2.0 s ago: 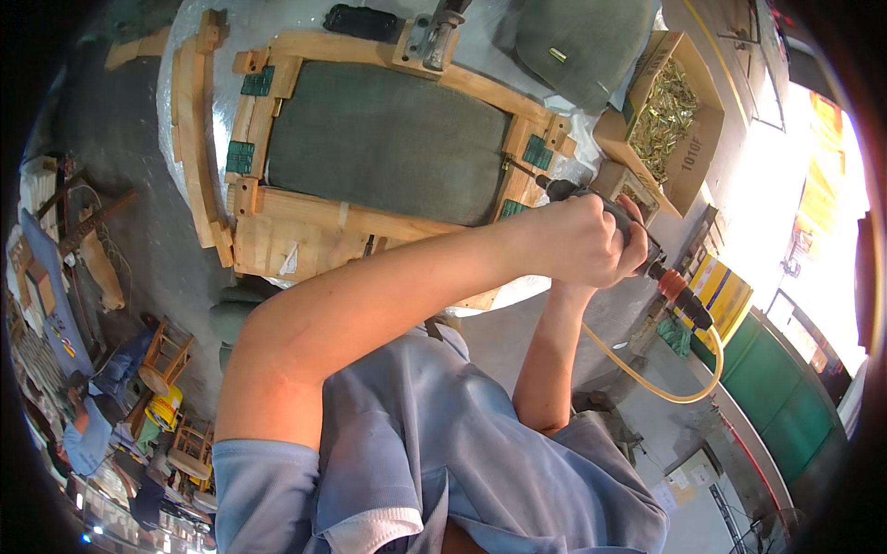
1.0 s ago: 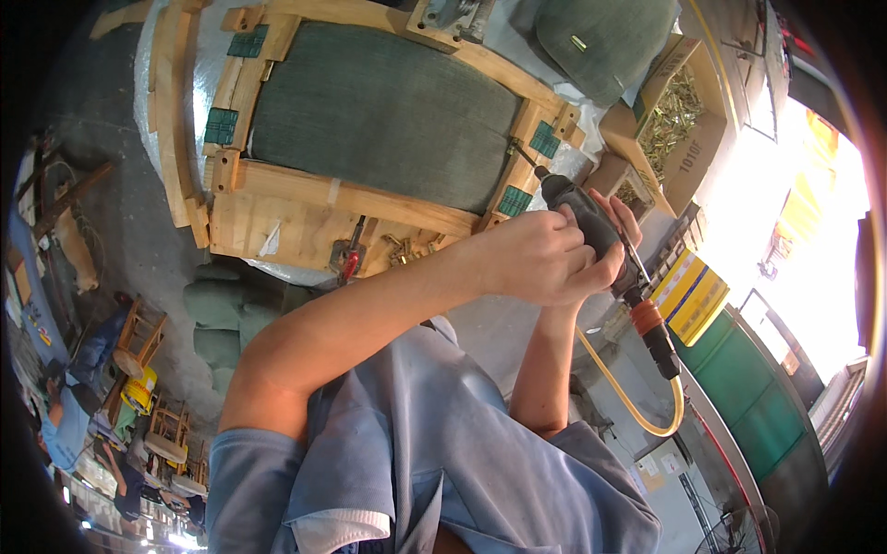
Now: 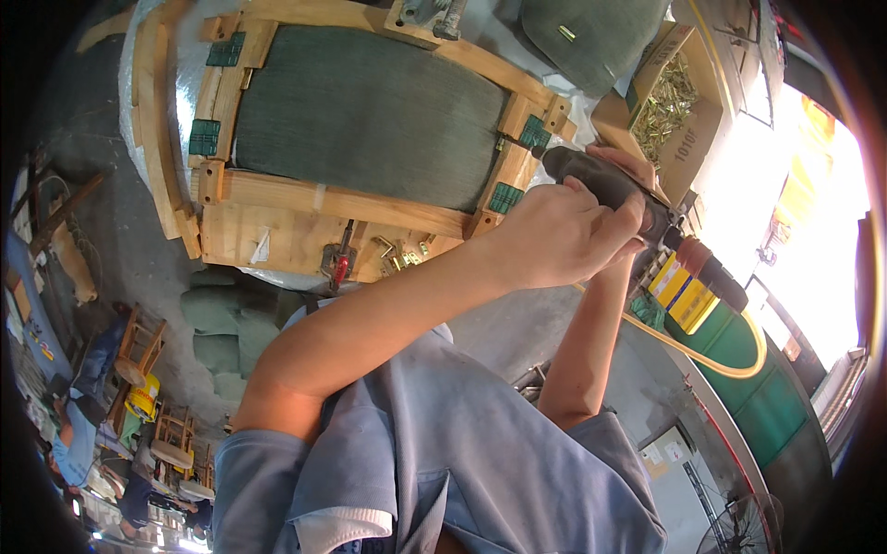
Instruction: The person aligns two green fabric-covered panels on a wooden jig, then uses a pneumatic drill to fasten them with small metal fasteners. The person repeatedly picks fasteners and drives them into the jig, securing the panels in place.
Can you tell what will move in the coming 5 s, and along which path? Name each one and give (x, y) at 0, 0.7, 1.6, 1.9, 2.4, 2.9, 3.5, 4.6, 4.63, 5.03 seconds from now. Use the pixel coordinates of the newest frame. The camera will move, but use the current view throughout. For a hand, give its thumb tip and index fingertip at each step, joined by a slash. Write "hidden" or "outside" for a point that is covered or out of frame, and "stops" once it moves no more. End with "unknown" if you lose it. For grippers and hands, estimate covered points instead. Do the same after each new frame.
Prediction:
black pneumatic drill with orange collar and yellow hose: (621, 194) (617, 227) (607, 236) (612, 231) (624, 251) (609, 245) (604, 237) (612, 236) stops
left hand: (633, 250)/(630, 204) (616, 284)/(625, 243) (608, 294)/(618, 255) (615, 291)/(629, 249) (524, 209)/(531, 184) (462, 172)/(493, 144) (469, 161)/(491, 149) (594, 276)/(601, 191) (600, 276)/(604, 193) (615, 278)/(598, 201)
right hand: (562, 180)/(608, 147) (565, 201)/(614, 178) (559, 206)/(610, 189) (562, 203)/(611, 186) (584, 226)/(637, 207) (568, 222)/(619, 203) (562, 210)/(611, 193) (566, 212)/(611, 183) stops

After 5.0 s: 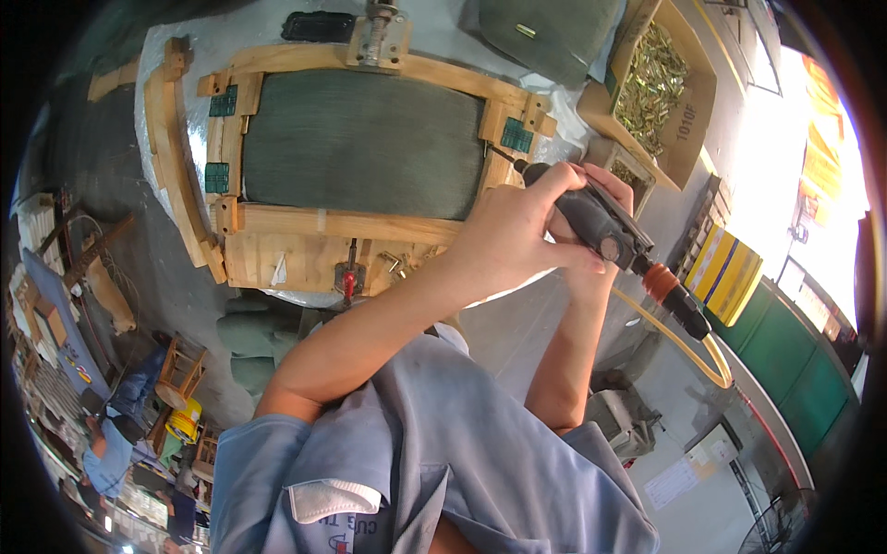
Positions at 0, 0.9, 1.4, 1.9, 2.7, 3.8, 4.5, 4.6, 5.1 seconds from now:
black pneumatic drill with orange collar and yellow hose: (593, 222) (626, 191) (620, 211) (608, 237) (598, 223) (603, 174) (599, 166) (598, 166) (592, 171)
left hand: (600, 268)/(575, 192) (467, 190)/(484, 164) (451, 181)/(488, 150) (452, 178)/(483, 156) (462, 173)/(483, 155) (464, 184)/(481, 163) (466, 175)/(474, 163) stops
right hand: (548, 208)/(589, 171) (602, 173)/(619, 156) (608, 194)/(621, 177) (573, 208)/(615, 194) (553, 198)/(601, 176) (545, 159)/(585, 124) (545, 154)/(578, 125) (545, 154)/(574, 127) (539, 158)/(574, 123)

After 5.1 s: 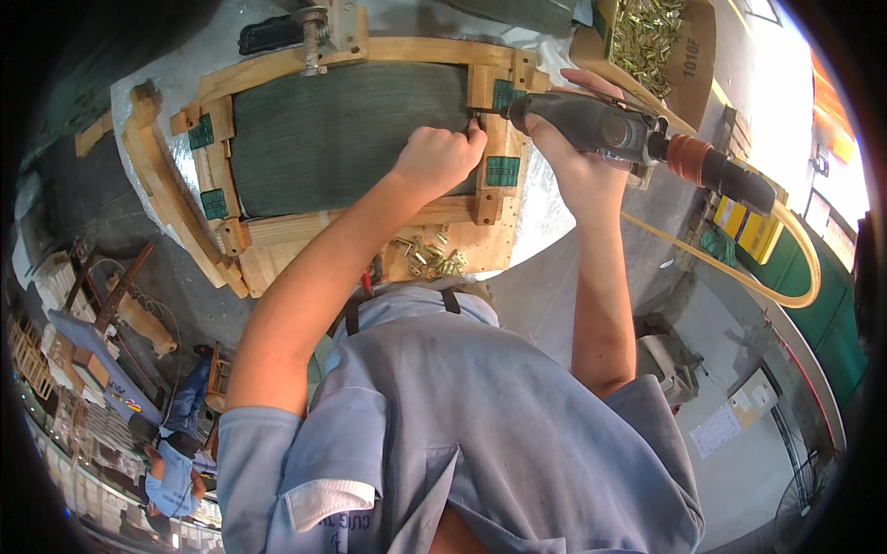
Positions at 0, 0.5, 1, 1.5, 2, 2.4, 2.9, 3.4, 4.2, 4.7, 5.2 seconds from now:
black pneumatic drill with orange collar and yellow hose: (593, 127) (623, 250) (581, 342) (594, 331) (609, 250) (608, 210) (605, 210) (588, 224) (577, 219) (578, 211) (611, 199)
small brass screw: hidden hidden hidden hidden (460, 186) (453, 150) (446, 160) (433, 170) (412, 186) (419, 225) (451, 159)
left hand: (461, 148)/(470, 130) (416, 149)/(436, 147) (396, 192)/(443, 186) (425, 131)/(422, 98) (413, 142)/(418, 112) (413, 147)/(418, 125) (432, 151)/(442, 162) (430, 166)/(437, 179) (405, 189)/(403, 182) (411, 231)/(407, 225) (420, 183)/(411, 171)
right hand: (532, 121)/(564, 77) (560, 222)/(620, 181) (536, 333)/(589, 288) (556, 327)/(595, 279) (595, 247)/(611, 210) (597, 206)/(608, 175) (597, 208)/(606, 177) (581, 226)/(592, 189) (572, 221)/(581, 182) (560, 221)/(566, 175) (598, 204)/(624, 159)

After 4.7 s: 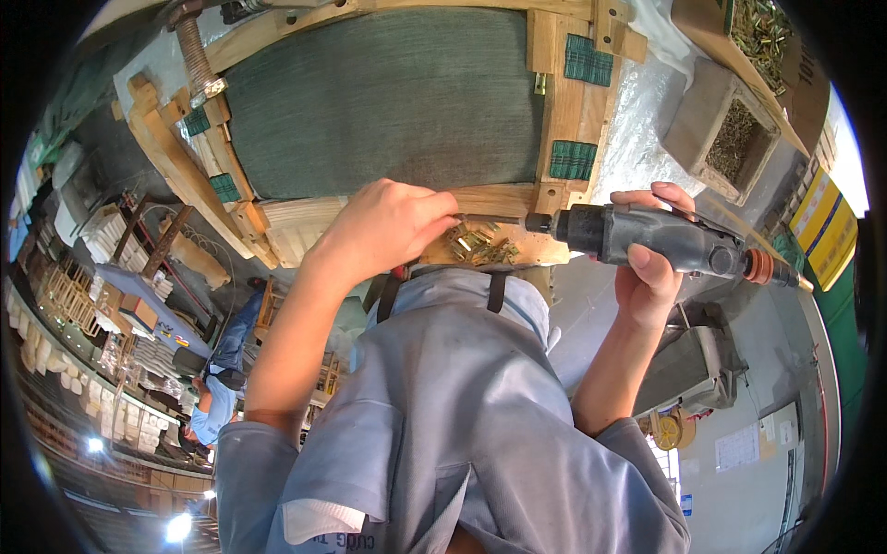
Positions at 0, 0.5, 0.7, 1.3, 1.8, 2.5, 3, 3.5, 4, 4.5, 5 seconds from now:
black pneumatic drill with orange collar and yellow hose: (661, 240) (708, 246) (720, 242) (707, 259) (692, 246) (708, 211) (636, 357) (600, 364) (637, 326) (639, 315) (649, 309)
small brass screw: (460, 216) (502, 142) (533, 101) hidden hidden hidden hidden hidden hidden hidden hidden
left hand: (449, 223)/(446, 214) (462, 166)/(452, 150) (465, 156)/(450, 152) (472, 152)/(447, 155) (476, 154)/(451, 155) (475, 155)/(448, 156) (472, 126)/(447, 137) (594, 411)/(552, 397) (502, 150)/(476, 83) (533, 113)/(525, 64) (506, 109)/(501, 63)
right hand: (636, 254)/(655, 180) (690, 255)/(734, 187) (698, 237)/(759, 186) (659, 222)/(754, 181) (613, 194)/(718, 140) (624, 178)/(695, 107) (579, 329)/(650, 288) (557, 337)/(609, 306) (583, 305)/(647, 270) (593, 300)/(647, 261) (605, 294)/(653, 258)

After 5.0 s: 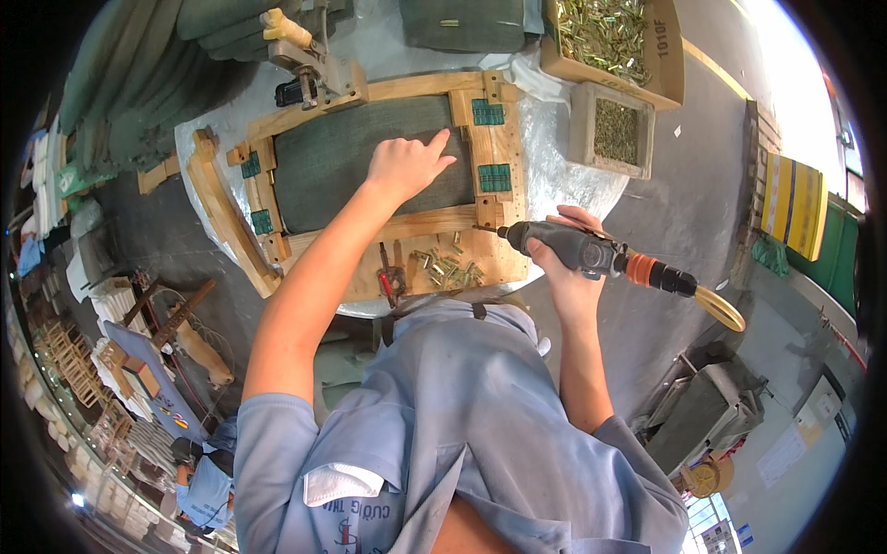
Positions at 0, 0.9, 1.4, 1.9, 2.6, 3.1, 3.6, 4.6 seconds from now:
black pneumatic drill with orange collar and yellow hose: (574, 248) (484, 337) (441, 353) (439, 359) (433, 352) (403, 320) (319, 224) (271, 188)
left hand: (450, 161)/(443, 134) (362, 264)/(385, 247) (333, 263)/(359, 252) (340, 275)/(355, 273) (334, 279)/(341, 271) (308, 256)/(314, 248) (271, 192)/(271, 184) (303, 198)/(301, 169)
right hand: (532, 243)/(561, 211) (437, 332)/(478, 288) (395, 348)/(436, 306) (400, 353)/(442, 311) (393, 348)/(434, 303) (364, 317)/(405, 268) (286, 229)/(318, 175) (253, 199)/(256, 156)

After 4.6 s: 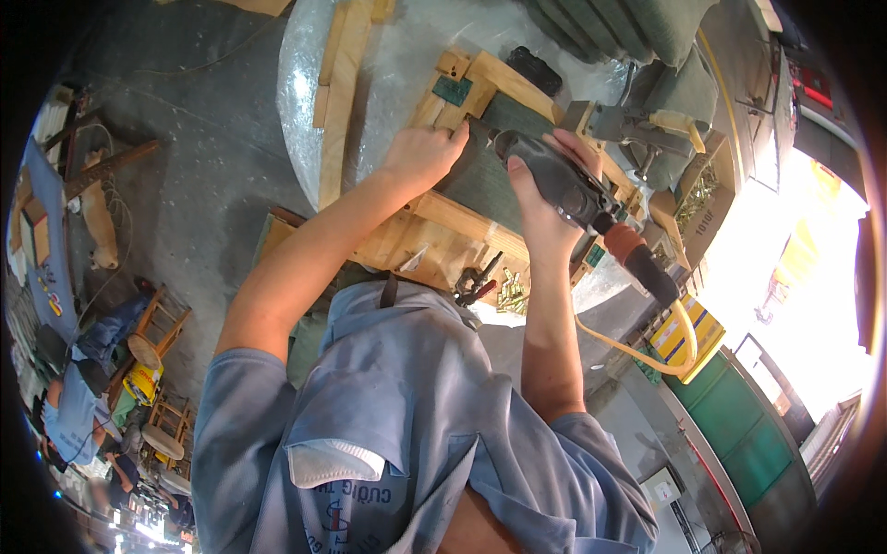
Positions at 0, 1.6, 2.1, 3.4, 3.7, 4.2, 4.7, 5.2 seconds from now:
black pneumatic drill with orange collar and yellow hose: (561, 184) (583, 364) (575, 370) (589, 272) (592, 260) (588, 271) (585, 229) (571, 199)
left hand: (441, 151)/(462, 126) (459, 243)/(470, 216) (456, 250)/(468, 249) (455, 167)/(467, 157) (449, 155)/(460, 141) (456, 154)/(463, 138) (460, 148)/(461, 161) (458, 137)/(417, 143)
right hand: (513, 161)/(558, 135) (565, 360)/(601, 328) (555, 365)/(593, 336) (544, 262)/(593, 235) (557, 253)/(605, 225) (549, 262)/(601, 238) (541, 206)/(591, 184) (525, 180)/(569, 153)

